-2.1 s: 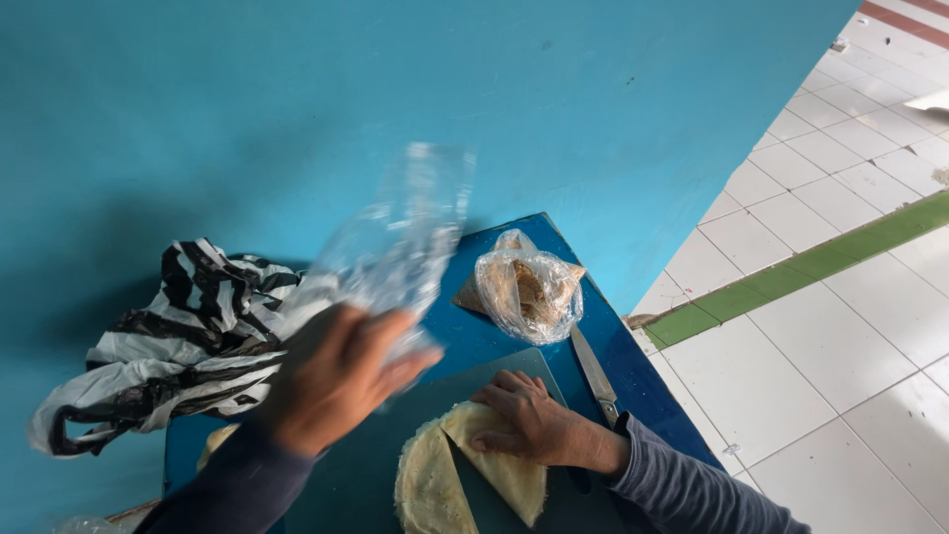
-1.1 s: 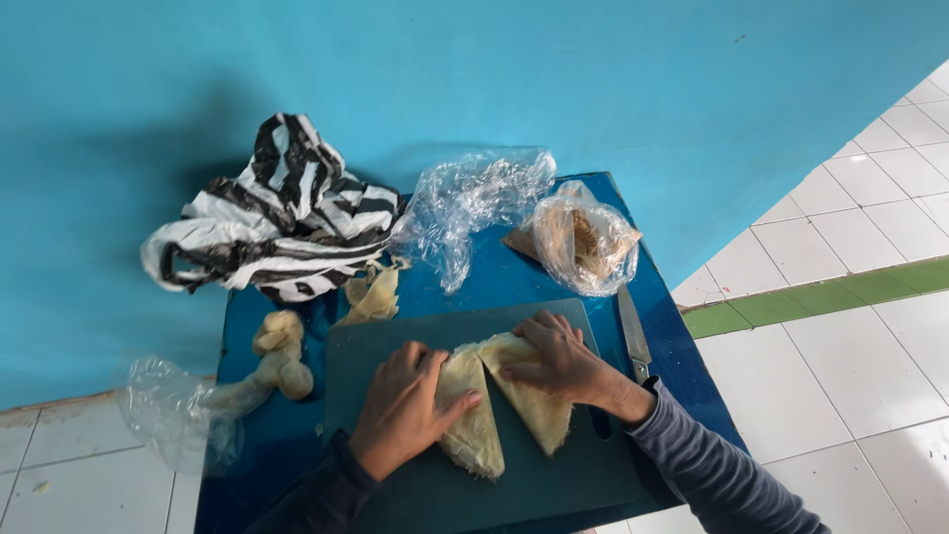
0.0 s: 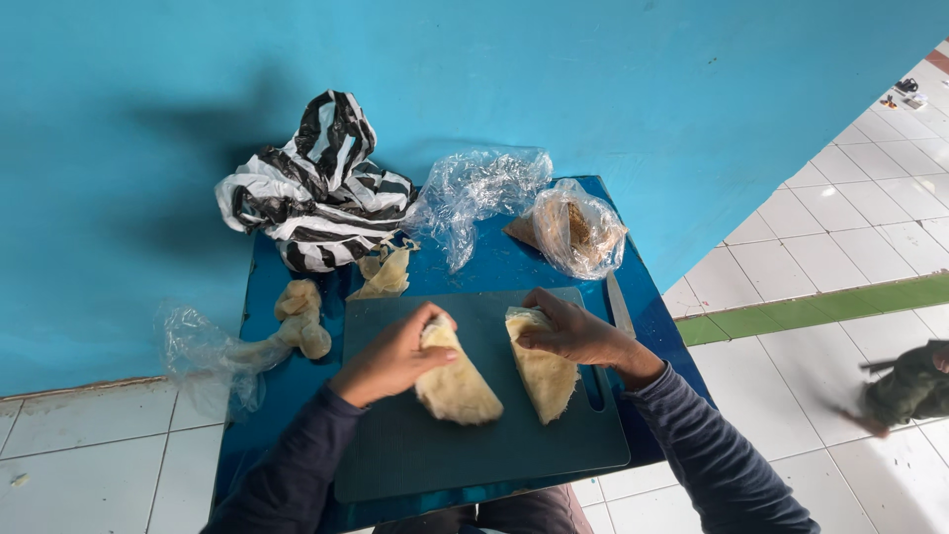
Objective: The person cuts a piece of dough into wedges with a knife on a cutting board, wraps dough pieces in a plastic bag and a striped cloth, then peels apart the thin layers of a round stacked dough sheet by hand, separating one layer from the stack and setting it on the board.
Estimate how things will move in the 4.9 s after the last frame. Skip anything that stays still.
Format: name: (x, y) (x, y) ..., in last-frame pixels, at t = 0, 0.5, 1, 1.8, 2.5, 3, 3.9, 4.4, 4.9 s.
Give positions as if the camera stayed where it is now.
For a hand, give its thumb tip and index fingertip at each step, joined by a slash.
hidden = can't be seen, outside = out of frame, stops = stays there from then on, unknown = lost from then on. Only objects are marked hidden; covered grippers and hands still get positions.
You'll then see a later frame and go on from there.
kitchen knife: (621, 319) (621, 319) (621, 319) (629, 339) (658, 387) (539, 410) (537, 403) stops
half-round stack of dough sheets: (543, 365) (520, 370) (493, 391) (500, 379) (502, 363) (506, 363) (501, 370) (510, 374) (514, 380)
half-round stack of dough sheets: (452, 378) (379, 355) (361, 342) stops
left hand: (454, 354)/(450, 333) (390, 321)/(374, 272) (487, 405)/(481, 338) (512, 505)/(528, 418) (481, 379)/(467, 335) (475, 388)/(471, 355) (475, 397)/(515, 352) (487, 408)/(518, 354) (490, 414)/(520, 362)
right hand: (520, 342)/(524, 318) (496, 355)/(489, 309) (495, 363)/(499, 314) (621, 385)/(622, 361) (663, 424)/(671, 404) (545, 439)/(550, 407) (542, 434)/(559, 435) (545, 426)/(569, 422) (545, 435)/(566, 434)

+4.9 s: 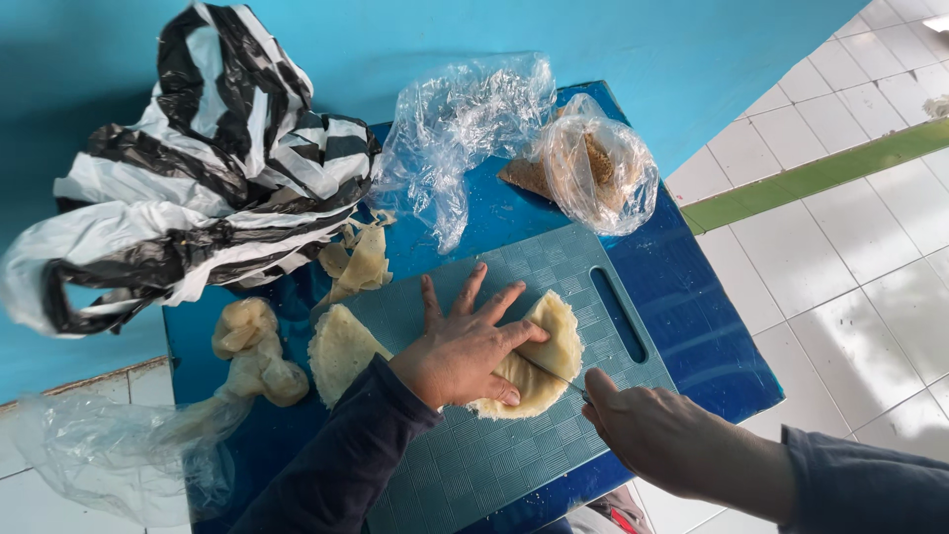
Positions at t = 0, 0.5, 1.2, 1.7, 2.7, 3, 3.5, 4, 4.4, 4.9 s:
kitchen knife: (572, 387) (580, 394) (581, 394) (579, 397) (611, 428) (635, 441) (632, 419) (614, 417) (602, 407) (720, 439)
right hand: (583, 423)/(605, 415) (583, 430)/(604, 420) (590, 432)/(612, 429) (588, 438)/(609, 431) (638, 473)/(649, 462) (661, 479)/(667, 454) (622, 446)/(631, 440) (602, 439)/(619, 437) (573, 418)/(592, 415) (699, 447)/(697, 426)

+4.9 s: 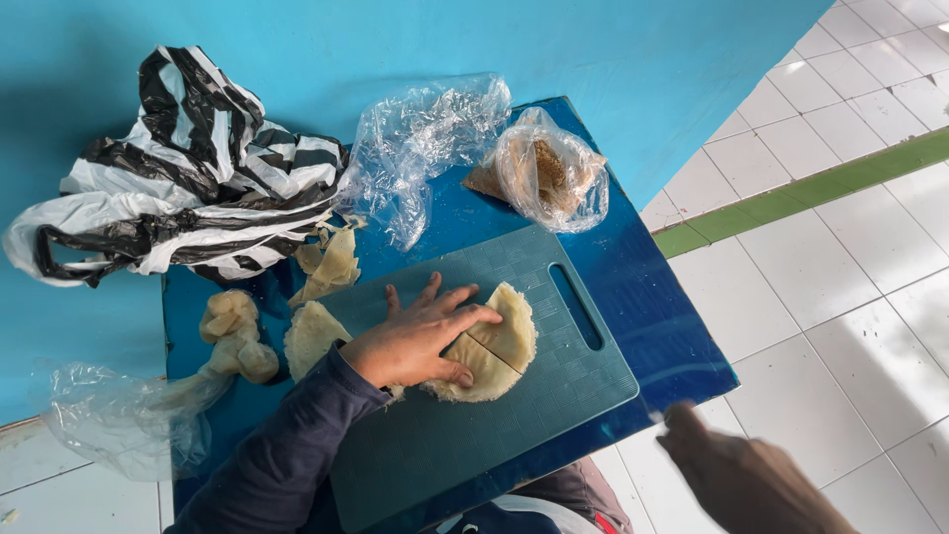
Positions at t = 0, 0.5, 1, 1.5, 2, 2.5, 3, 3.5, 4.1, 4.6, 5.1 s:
clear plastic bag: (418, 142) (418, 142) (418, 142) (418, 142) (418, 142) (418, 142) (418, 142) (428, 140) (449, 224) (462, 237) (463, 262)
kitchen knife: (652, 412) (631, 308) stops
half-round stack of dough sheets: (492, 349) (488, 344) (489, 341) (497, 345) (484, 322) (488, 321) (485, 317) (497, 332) (492, 317) (480, 249) (445, 275)
left hand: (472, 388)/(493, 318) (460, 359)/(436, 306) (477, 358)/(451, 322) (485, 365)/(463, 332) (453, 343)/(450, 316) (481, 327)/(461, 292) (480, 315)/(449, 267) (369, 180)/(364, 171) (474, 285)/(483, 261) (517, 374)/(529, 342) (533, 416)/(506, 353)
right hand: (663, 436)/(664, 418) (631, 334)/(651, 319) (503, 317)/(507, 268) (498, 323)/(506, 286) (511, 288)/(511, 267) (498, 281)/(478, 280) (494, 315)/(478, 276) (509, 322)/(476, 285) (513, 303)/(489, 257) (518, 255)/(493, 220) (492, 291)/(466, 250)

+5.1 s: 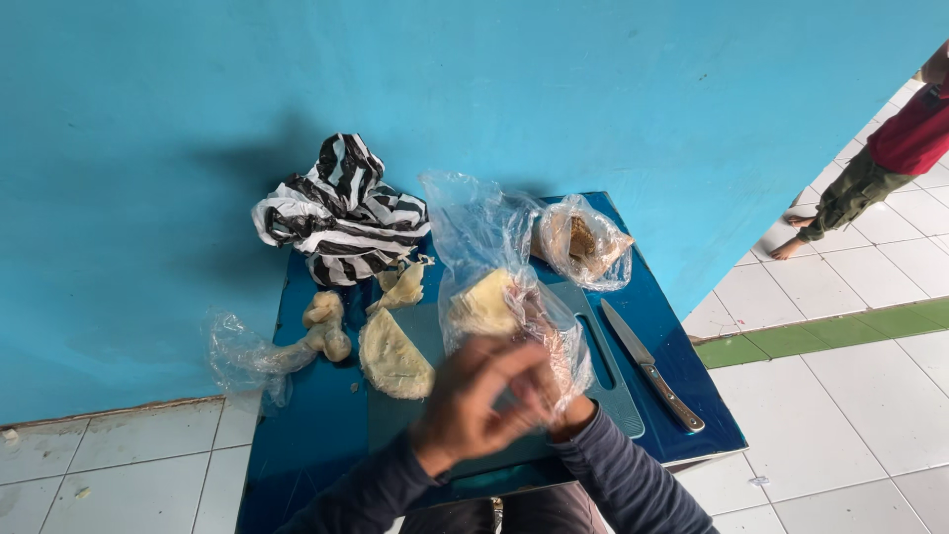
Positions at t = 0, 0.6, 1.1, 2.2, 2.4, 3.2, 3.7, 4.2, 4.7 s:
clear plastic bag: (500, 282) (515, 302) (533, 327) (532, 334) (535, 328) (518, 277) (501, 270) stops
half-round stack of dough sheets: (486, 304) (489, 269) (485, 280) (458, 285) (467, 271) (474, 221) (460, 240) stops
left hand: (538, 409)/(522, 353) (474, 303)/(465, 299) (452, 289)/(402, 246) (408, 218)/(450, 235) (397, 238)/(436, 230) (497, 198)/(469, 194) (465, 222)/(430, 179) (378, 330)/(359, 310) (406, 336)/(375, 321)
right hand: (522, 319)/(507, 289) (516, 277)/(511, 261) (518, 287)/(510, 267) (477, 287)/(477, 267) (487, 277)/(492, 259) (497, 303)/(499, 267) (500, 328)/(498, 299) (517, 377)/(514, 364) (431, 382)/(436, 359)

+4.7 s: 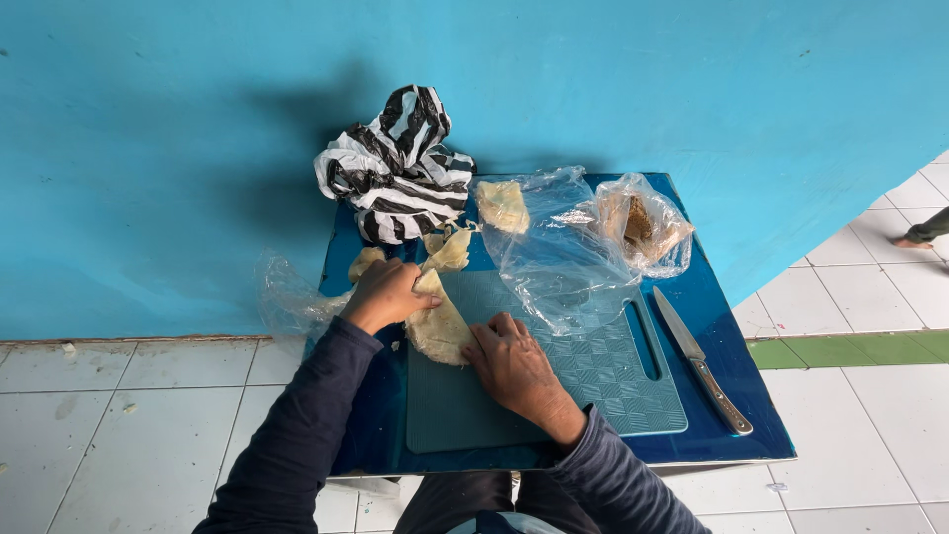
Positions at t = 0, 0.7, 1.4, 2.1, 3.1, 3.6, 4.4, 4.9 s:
kitchen knife: (697, 359) (697, 359) (697, 359) (697, 359) (733, 374) (588, 476) (572, 467) (574, 447)
half-round stack of dough sheets: (437, 322) (438, 325) (465, 357) (531, 382) (539, 383) (541, 393) (542, 392) (545, 399)
left hand: (444, 301)/(415, 283) (442, 300)/(429, 272) (453, 351)/(454, 285) (506, 374)/(500, 364) (522, 392)/(525, 361) (517, 405)/(524, 365) (518, 419)/(552, 375) (520, 432)/(554, 387)
right hand: (467, 349)/(473, 328) (464, 349)/(471, 324) (487, 376)/(487, 363) (550, 366)/(549, 350) (731, 409)/(742, 389) (605, 524)/(608, 486) (588, 502)/(595, 503) (586, 487)/(597, 486)

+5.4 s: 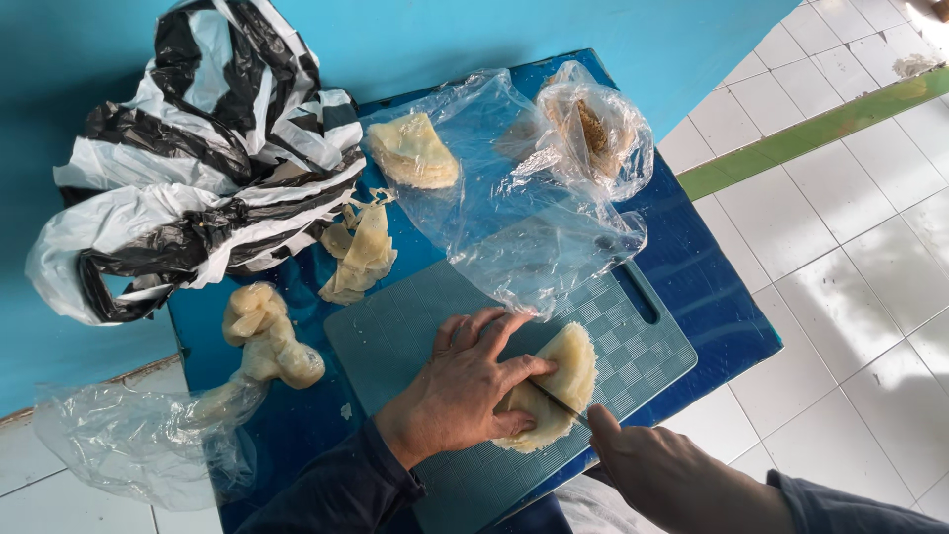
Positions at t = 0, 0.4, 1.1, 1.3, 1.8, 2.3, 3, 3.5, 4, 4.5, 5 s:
kitchen knife: (578, 417) (589, 428) (571, 422) (578, 426) (565, 424) (569, 431) (608, 447) (575, 417) (556, 408) (588, 431) (628, 439)
half-round stack of dough sheets: (550, 390) (546, 387) (537, 387) (538, 387) (529, 385) (524, 383) (522, 376) (527, 372) (525, 378) (520, 371) (517, 366)
left hand: (530, 434)/(547, 368) (526, 425)/(540, 368) (519, 422)/(531, 365) (516, 421)/(538, 361) (506, 422)/(527, 365) (503, 417)/(525, 361) (503, 412)/(518, 349) (497, 412)/(522, 350) (508, 416)/(521, 354) (502, 406)/(514, 347) (500, 405)/(512, 343)
right hand: (599, 461)/(602, 435) (618, 466)/(617, 447) (596, 456)/(588, 426) (608, 458)/(603, 447) (593, 456)/(593, 450) (596, 461)/(594, 454) (651, 484)/(644, 459) (587, 440)/(595, 442) (580, 436)/(577, 412) (613, 459)/(615, 451) (642, 470)/(642, 449)

